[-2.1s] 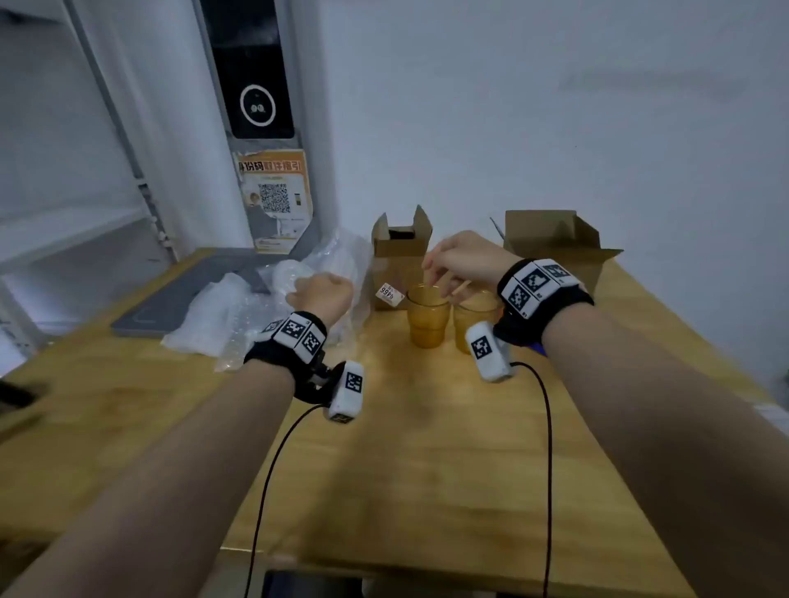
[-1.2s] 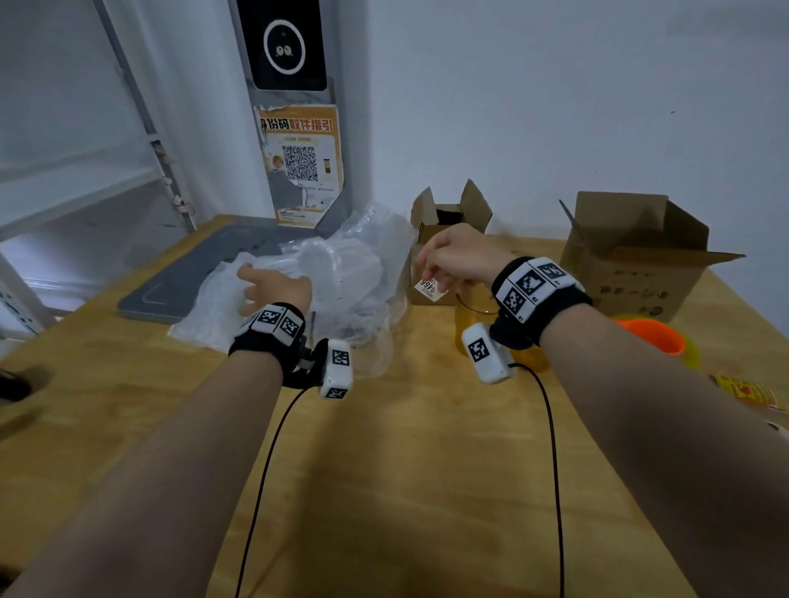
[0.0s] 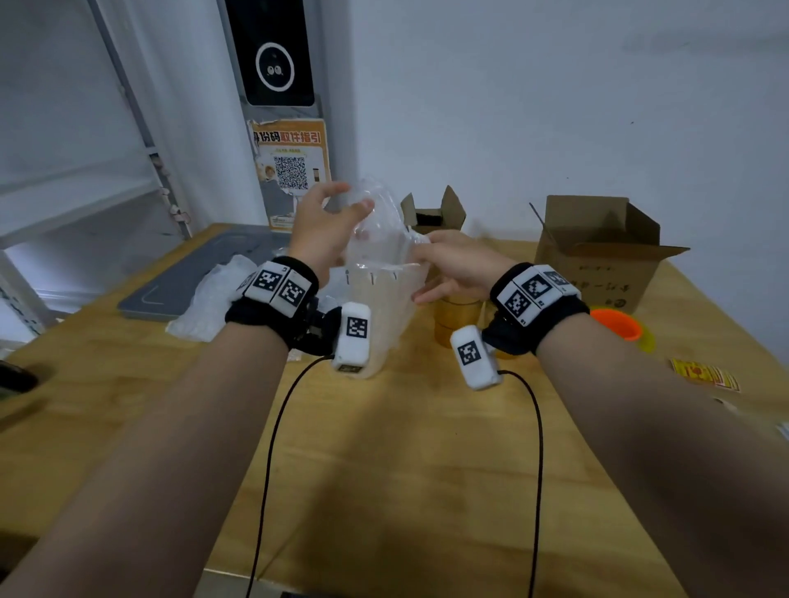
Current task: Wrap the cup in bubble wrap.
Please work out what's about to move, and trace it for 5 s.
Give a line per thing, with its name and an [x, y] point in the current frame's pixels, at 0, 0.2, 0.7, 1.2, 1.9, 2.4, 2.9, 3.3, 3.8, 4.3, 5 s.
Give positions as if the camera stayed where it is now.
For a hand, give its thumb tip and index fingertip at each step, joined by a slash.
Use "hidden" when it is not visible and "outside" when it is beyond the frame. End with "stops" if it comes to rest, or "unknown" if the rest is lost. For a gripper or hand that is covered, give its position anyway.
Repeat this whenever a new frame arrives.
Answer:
amber glass cup: [454, 319] [454, 319] [451, 312] [459, 189] [436, 229] [438, 238] [430, 284] [431, 291] [424, 289] [425, 315] [405, 314]
clear bubble wrap pouch: [381, 281] [382, 293] [386, 292] [403, 267] [429, 301] [438, 307] [432, 310] [432, 311] [425, 309] [422, 314] [406, 303]
left hand: [369, 199]/[351, 186] [364, 242]/[358, 233] [369, 246]/[380, 241] [384, 227]/[385, 215] [400, 252]/[402, 241] [397, 261]/[399, 247] [404, 256]/[408, 243] [401, 256]/[406, 245] [392, 256]/[396, 246] [390, 260]/[395, 247] [384, 269]/[357, 242]
right hand: [409, 263]/[402, 261] [411, 288]/[405, 289] [454, 315]/[462, 311] [470, 183]/[469, 178] [450, 214]/[458, 216] [447, 229]/[451, 228] [435, 290]/[444, 292] [425, 281]/[419, 248] [411, 284]/[416, 246] [417, 281]/[416, 278] [425, 279]/[430, 262]

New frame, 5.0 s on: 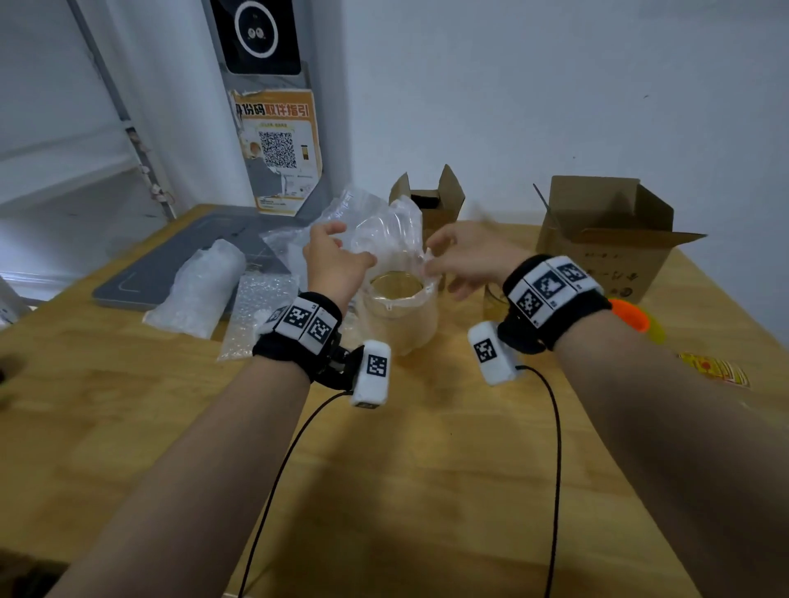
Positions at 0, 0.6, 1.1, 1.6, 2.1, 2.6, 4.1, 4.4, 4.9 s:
amber glass cup: [398, 306] [413, 325] [416, 319] [423, 318] [426, 333] [426, 333] [427, 341] stops
clear bubble wrap pouch: [398, 296] [413, 309] [416, 303] [422, 312] [426, 328] [425, 328] [427, 337] stops
left hand: [375, 257]/[345, 227] [385, 269]/[390, 258] [389, 258]/[396, 240] [394, 229]/[397, 247] [402, 255]/[398, 280] [395, 262]/[404, 287] [407, 320]/[408, 319] [398, 313]/[389, 309] [404, 321]/[394, 313]
right hand: [420, 269]/[425, 250] [434, 291]/[443, 294] [408, 256]/[414, 218] [418, 277]/[420, 266] [411, 288]/[425, 291] [422, 309]/[419, 286] [418, 302]/[433, 287] [427, 309]/[445, 297] [432, 309]/[443, 298]

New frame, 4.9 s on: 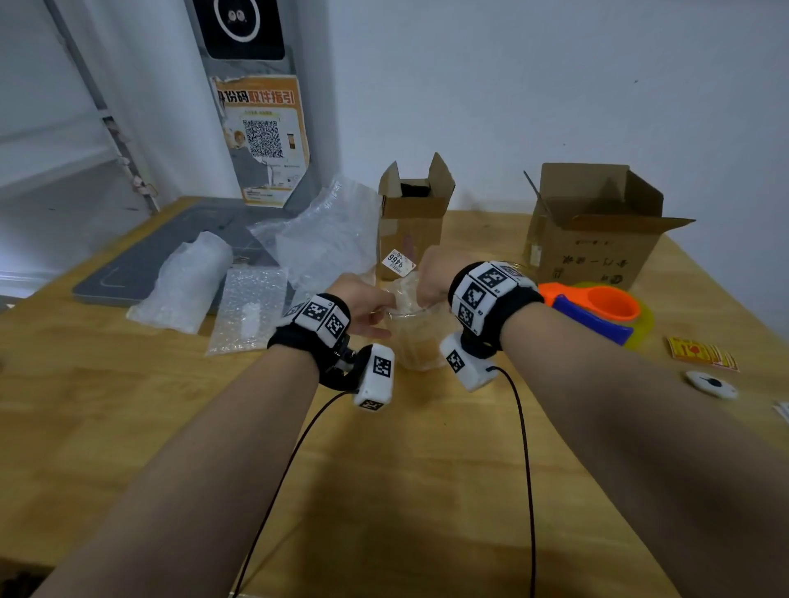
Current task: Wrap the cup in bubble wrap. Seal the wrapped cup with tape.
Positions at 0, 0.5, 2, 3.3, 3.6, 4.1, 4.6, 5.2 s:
amber glass cup: [417, 330] [430, 318] [434, 319] stops
clear bubble wrap pouch: [417, 327] [428, 313] [431, 315] [439, 319] stops
blue and orange tape dispenser: [598, 312] [598, 312] [529, 217] [540, 275] [543, 281] [558, 276] [550, 263] [541, 247]
left hand: [395, 311]/[386, 304] [391, 303]/[387, 295] [401, 285]/[408, 259] [422, 256]/[437, 255] [425, 258]/[439, 261] [438, 250]/[452, 254] [443, 239]/[445, 257] [438, 253]/[442, 257]
right hand: [424, 299]/[435, 288] [480, 220]/[480, 233] [537, 170]/[518, 190] [510, 196]/[530, 230] [504, 203]/[529, 233] [515, 195]/[539, 229] [508, 190]/[536, 231] [500, 176]/[540, 221]

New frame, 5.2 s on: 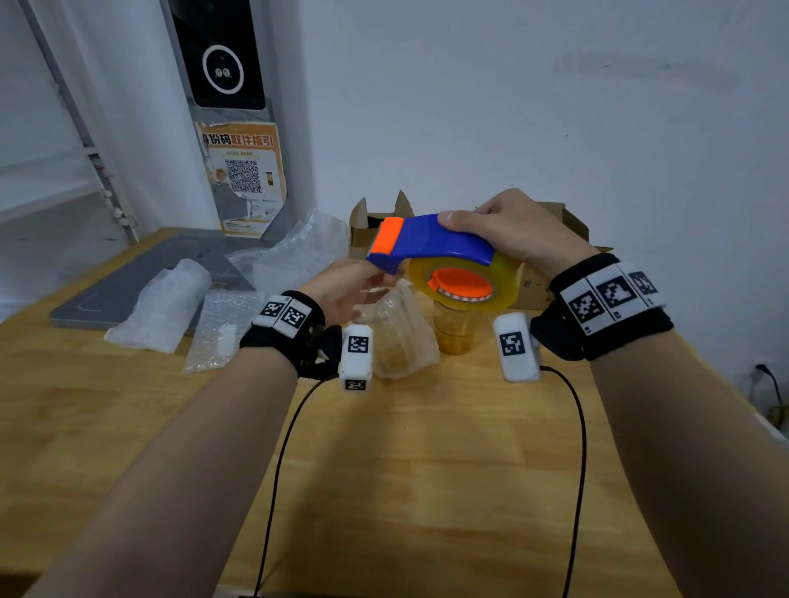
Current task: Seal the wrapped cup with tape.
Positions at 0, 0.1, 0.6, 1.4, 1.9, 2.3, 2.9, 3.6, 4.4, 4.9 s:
amber glass cup: [398, 334] [398, 334] [398, 334] [398, 334] [398, 334] [398, 334] [398, 334] [400, 328] [403, 323] [381, 322]
clear bubble wrap pouch: [398, 332] [398, 332] [398, 332] [398, 332] [398, 332] [398, 332] [398, 332] [401, 323] [404, 317] [381, 316]
blue and orange tape dispenser: [452, 261] [451, 259] [450, 275] [500, 288] [526, 301] [515, 322] [485, 334] [483, 342] [477, 349] [470, 353]
left hand: [395, 274]/[397, 277] [393, 273]/[398, 275] [388, 269]/[393, 269] [338, 249]/[338, 256] [328, 251]/[330, 260] [358, 299]/[349, 311] [365, 329]/[352, 326] [410, 319]/[372, 295] [414, 308]/[394, 306] [390, 304]/[373, 317]
right hand: [438, 211]/[471, 247] [435, 209]/[463, 245] [437, 223]/[469, 255] [485, 235]/[499, 264] [509, 250]/[532, 284] [491, 282]/[522, 307] [469, 294]/[509, 311] [478, 308]/[489, 332] [480, 316]/[472, 337] [478, 322]/[470, 344]

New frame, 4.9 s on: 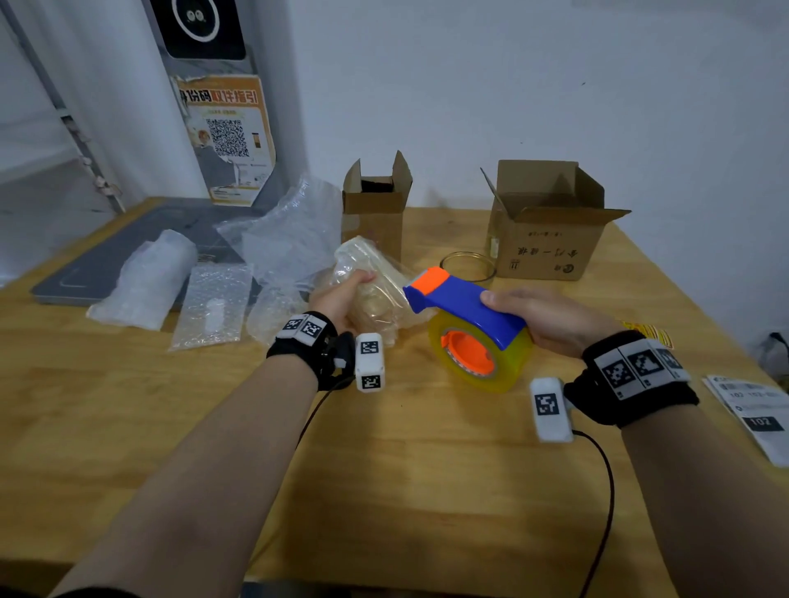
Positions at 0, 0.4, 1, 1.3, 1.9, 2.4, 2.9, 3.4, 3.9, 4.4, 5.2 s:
amber glass cup: [375, 296] [361, 278] [356, 261] [375, 266] [362, 291] [357, 282] [370, 282] [366, 275] [362, 277] [370, 292] [374, 302]
clear bubble wrap pouch: [374, 290] [361, 273] [356, 260] [375, 261] [361, 285] [354, 275] [370, 275] [366, 269] [362, 275] [370, 290] [373, 300]
blue and orange tape dispenser: [471, 328] [477, 327] [464, 316] [455, 312] [429, 304] [414, 288] [440, 294] [466, 318] [466, 335] stops
left hand: [385, 275]/[368, 290] [364, 256]/[349, 282] [344, 243]/[347, 271] [372, 270]/[382, 289] [341, 303]/[347, 308] [373, 277]/[340, 233] [382, 272]/[359, 235] [369, 259]/[344, 239] [356, 251]/[336, 260] [354, 267]/[327, 267] [368, 308]/[369, 266]
right hand: [479, 295]/[471, 319] [482, 287]/[475, 317] [474, 293]/[466, 316] [464, 286]/[461, 312] [437, 263]/[431, 287] [421, 246]/[413, 267] [443, 253]/[443, 288] [469, 278]/[467, 311] [453, 299]/[464, 329] [449, 294]/[456, 316] [458, 287]/[456, 307]

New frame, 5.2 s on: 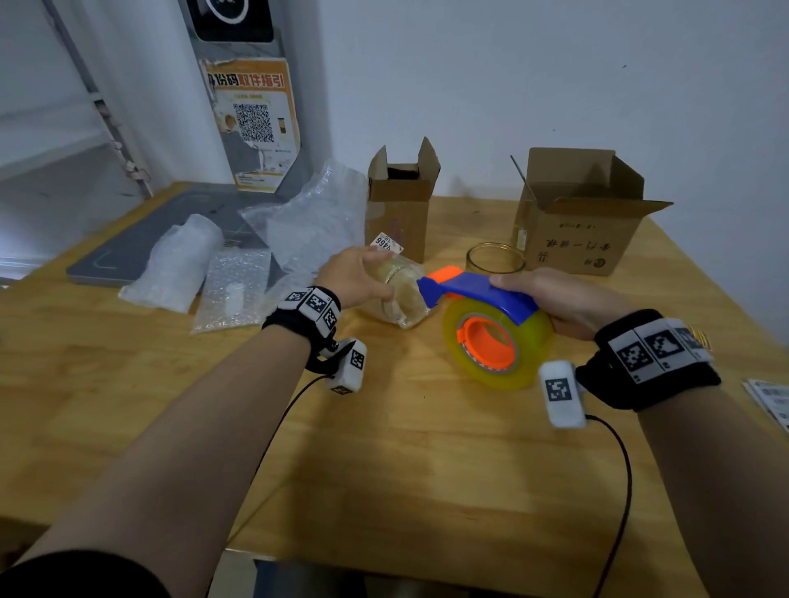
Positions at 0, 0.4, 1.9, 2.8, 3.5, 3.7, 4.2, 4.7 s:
amber glass cup: [398, 291] [400, 289] [403, 282] [386, 266] [389, 273] [394, 270] [393, 269] [402, 275]
clear bubble wrap pouch: [397, 290] [400, 288] [403, 280] [387, 262] [389, 269] [394, 267] [393, 265] [402, 271]
blue and orange tape dispenser: [488, 325] [505, 336] [499, 337] [505, 342] [479, 339] [480, 338] [490, 330] [491, 319]
left hand: [392, 298]/[393, 255] [394, 288]/[391, 250] [395, 272]/[393, 244] [368, 249]/[366, 258] [378, 239]/[375, 240] [404, 275]/[372, 228] [407, 246]/[384, 220] [420, 257]/[391, 231]
right hand: [487, 278]/[484, 299] [496, 288]/[506, 317] [484, 290]/[498, 314] [495, 298]/[509, 334] [456, 292]/[487, 312] [458, 291]/[485, 315] [477, 284]/[499, 318] [464, 272]/[503, 281]

